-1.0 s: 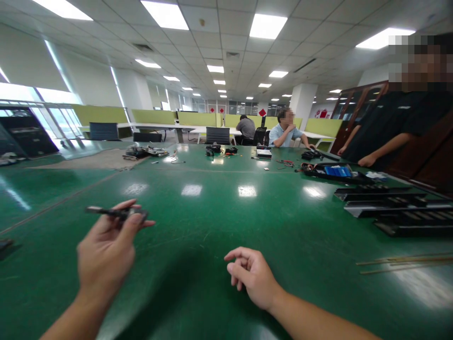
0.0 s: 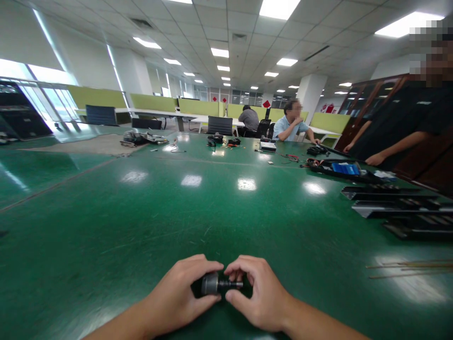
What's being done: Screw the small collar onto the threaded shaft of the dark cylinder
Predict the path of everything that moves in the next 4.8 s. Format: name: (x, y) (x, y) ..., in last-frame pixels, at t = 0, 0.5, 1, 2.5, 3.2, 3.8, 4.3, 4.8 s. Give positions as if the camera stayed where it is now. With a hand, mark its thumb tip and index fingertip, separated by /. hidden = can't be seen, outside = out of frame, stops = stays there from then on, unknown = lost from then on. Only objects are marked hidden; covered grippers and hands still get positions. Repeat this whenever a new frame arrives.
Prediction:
right hand: (230, 297)/(225, 282) (228, 298)/(224, 288) (225, 294)/(224, 289) (229, 290)/(227, 289) (229, 292)/(227, 290) (230, 287)/(228, 285) (232, 285)/(230, 284) (232, 284)/(230, 282)

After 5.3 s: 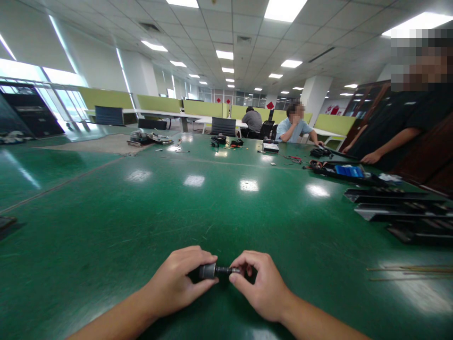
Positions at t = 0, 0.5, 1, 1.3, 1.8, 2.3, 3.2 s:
right hand: (234, 275)/(232, 275) (234, 274)/(233, 273) (235, 272)/(233, 272) (235, 271)/(233, 272) (236, 270)/(235, 271) (238, 268)/(236, 270) (238, 266)/(237, 268)

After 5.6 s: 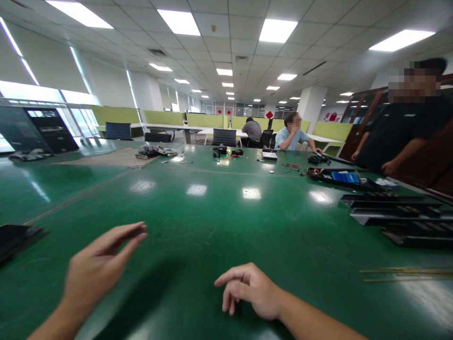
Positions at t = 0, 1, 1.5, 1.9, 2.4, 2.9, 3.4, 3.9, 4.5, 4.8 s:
dark cylinder with threaded shaft and collar: hidden hidden hidden hidden (211, 275) (213, 273) (215, 271) (218, 265) (217, 269) (217, 272)
right hand: (227, 287)/(215, 287) (221, 304)/(213, 295) (221, 308)/(212, 293) (220, 305)/(214, 291) (243, 290)/(230, 261) (231, 290)/(226, 273) (228, 279)/(224, 275) stops

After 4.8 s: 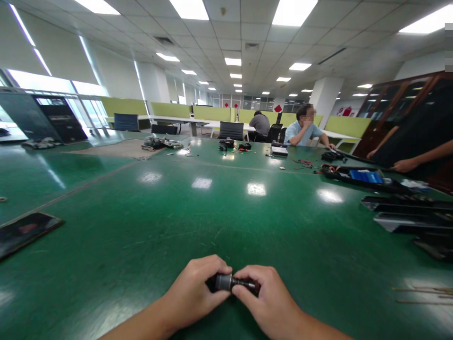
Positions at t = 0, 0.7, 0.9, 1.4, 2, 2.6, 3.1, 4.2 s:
dark cylinder with threaded shaft and collar: (225, 281) (222, 281) (222, 282) (221, 282) (218, 281) (217, 279) (216, 277) (214, 276)
left hand: (226, 289)/(231, 276) (226, 289)/(229, 275) (225, 290)/(228, 276) (225, 290)/(228, 276) (222, 288)/(225, 274) (220, 288)/(223, 272) (220, 285)/(223, 269) (217, 284)/(219, 268)

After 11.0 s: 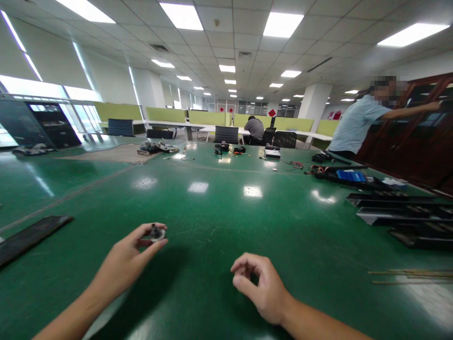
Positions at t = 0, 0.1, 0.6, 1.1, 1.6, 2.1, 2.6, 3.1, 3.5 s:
dark cylinder with threaded shaft and collar: hidden (191, 245) (210, 282) (214, 287) (215, 290) stops
right hand: (234, 280)/(231, 275) (241, 276)/(235, 264) (246, 298)/(234, 274) (230, 300)/(225, 288) (228, 298)/(226, 294) (229, 297)/(227, 295) stops

